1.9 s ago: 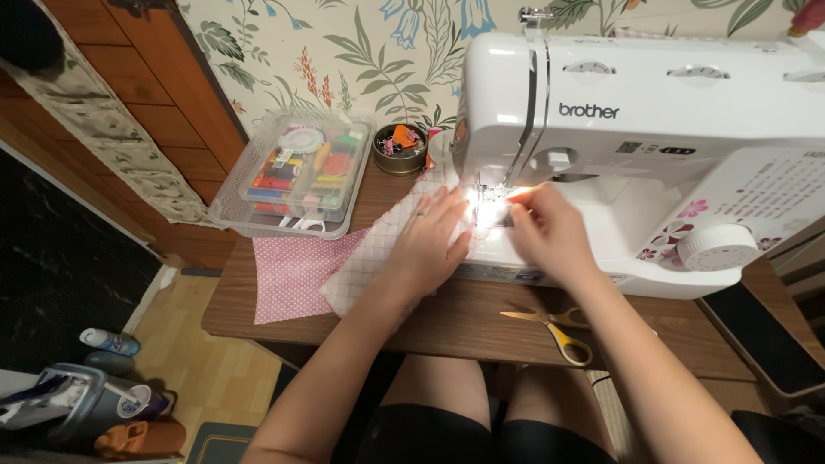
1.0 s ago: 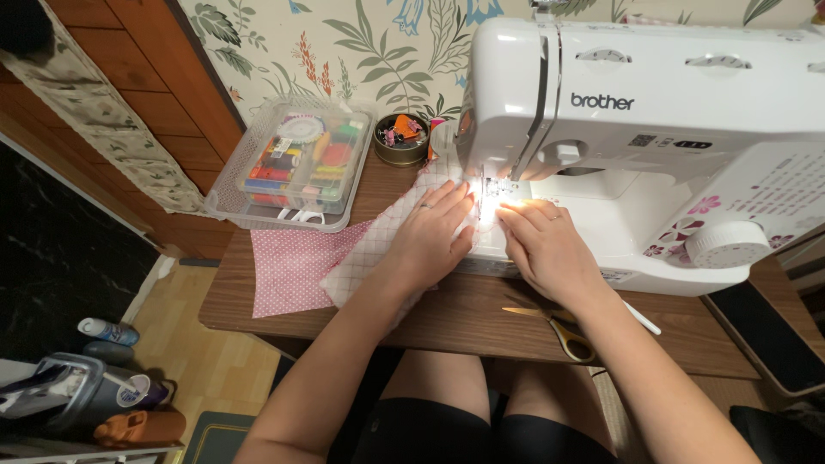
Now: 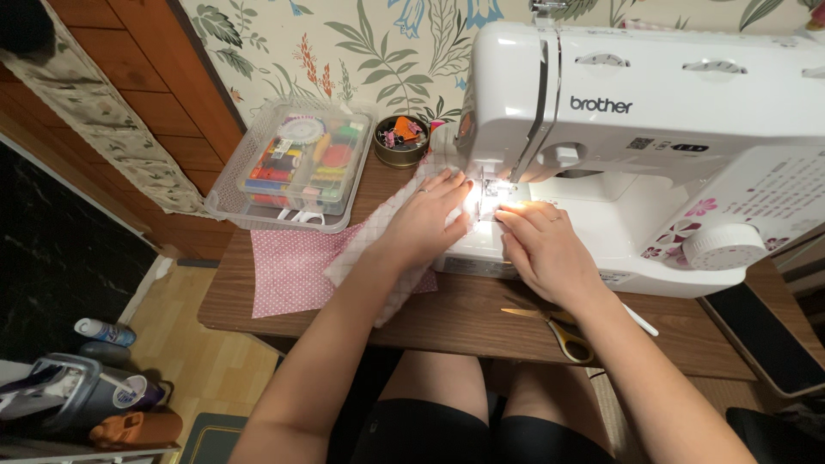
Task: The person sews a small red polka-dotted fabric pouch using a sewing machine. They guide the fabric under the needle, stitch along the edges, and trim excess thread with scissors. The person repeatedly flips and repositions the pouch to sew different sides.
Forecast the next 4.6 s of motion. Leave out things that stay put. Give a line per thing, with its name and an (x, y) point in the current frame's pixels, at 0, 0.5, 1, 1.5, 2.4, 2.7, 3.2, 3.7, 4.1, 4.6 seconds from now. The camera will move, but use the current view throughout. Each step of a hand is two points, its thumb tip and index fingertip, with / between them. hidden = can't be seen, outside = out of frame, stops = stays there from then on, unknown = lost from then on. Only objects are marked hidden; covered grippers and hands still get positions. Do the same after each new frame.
red polka-dot quilted fabric pouch with white backing: (384, 229) (393, 215) (413, 238) (414, 213) (430, 270) (429, 269) (406, 258) (463, 306) (419, 221) (462, 277)
left hand: (464, 216)/(465, 183) (458, 208)/(466, 180) (453, 190)/(444, 156) (421, 170)/(399, 161) (401, 239)/(410, 221) (399, 241)/(407, 220) (396, 222)/(398, 199) (442, 318)/(433, 265) (372, 223)/(384, 216) (423, 330)/(446, 316)
right hand: (506, 238)/(499, 215) (543, 202)/(530, 201) (548, 173)/(535, 176) (549, 149)/(535, 169) (567, 150)/(549, 167) (489, 248)/(485, 231) (482, 265)/(466, 238) (499, 255)/(493, 227) (498, 254)/(491, 224) (508, 271)/(517, 249)

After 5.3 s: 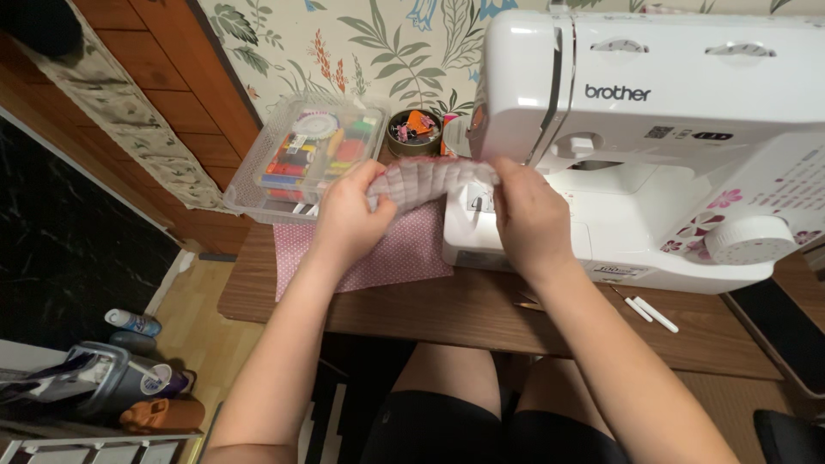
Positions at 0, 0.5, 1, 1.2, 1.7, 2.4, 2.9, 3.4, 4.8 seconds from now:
red polka-dot quilted fabric pouch with white backing: (423, 180) (417, 198) (448, 215) (445, 210) (423, 192) (415, 192) (414, 192) (418, 199) (413, 210)
left hand: (384, 197)/(381, 177) (370, 181)/(378, 165) (403, 192)/(407, 189) (396, 187)/(406, 179) (484, 228)/(484, 201) (479, 225)/(479, 197) (480, 224)/(478, 195) (484, 244)/(485, 216) (432, 255)/(439, 244)
right hand: (496, 187)/(495, 168) (463, 243)/(457, 227) (528, 245)/(518, 222) (525, 246)/(511, 220) (536, 231)/(518, 204) (578, 132)/(568, 147) (571, 142)/(567, 165) (583, 135)/(571, 155) (569, 171)/(570, 188)

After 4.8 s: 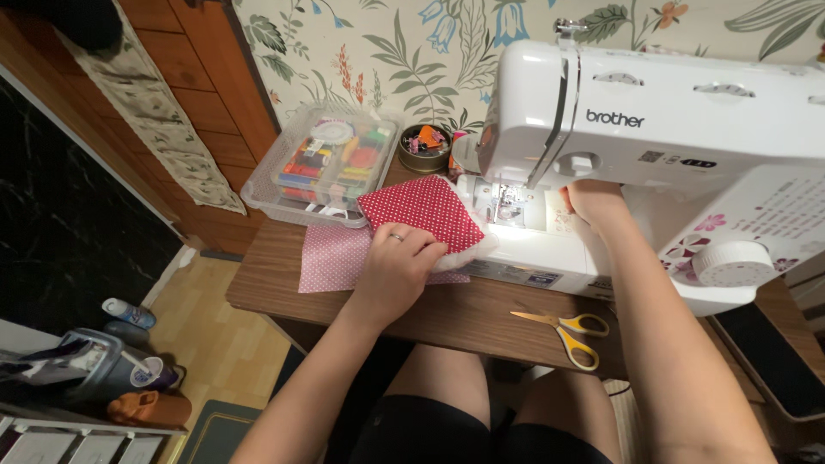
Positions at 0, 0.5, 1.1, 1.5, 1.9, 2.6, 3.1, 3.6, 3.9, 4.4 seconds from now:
red polka-dot quilted fabric pouch with white backing: (420, 214) (417, 217) (405, 209) (387, 206) (370, 219) (346, 227) (462, 293) (476, 282) (485, 275) (484, 287)
yellow-handled scissors: (562, 326) (557, 328) (530, 327) (484, 264) (451, 254) (475, 291) hidden hidden hidden hidden
left hand: (435, 258)/(442, 248) (421, 265)/(429, 254) (381, 237)/(393, 234) (344, 221)/(357, 220) (332, 247)/(343, 240) (296, 209)/(291, 210) (498, 408)/(503, 351) (410, 267)/(388, 232) (391, 231)/(398, 241) (391, 258)/(390, 263)
right hand: (569, 189)/(569, 205) (567, 345)/(564, 318) (552, 343)/(544, 343) (505, 267)/(482, 300) (467, 269)/(460, 288) (489, 307)/(496, 292) (523, 325)/(510, 309) (560, 275)/(545, 273) (582, 267)/(572, 270) (581, 273)/(585, 293)

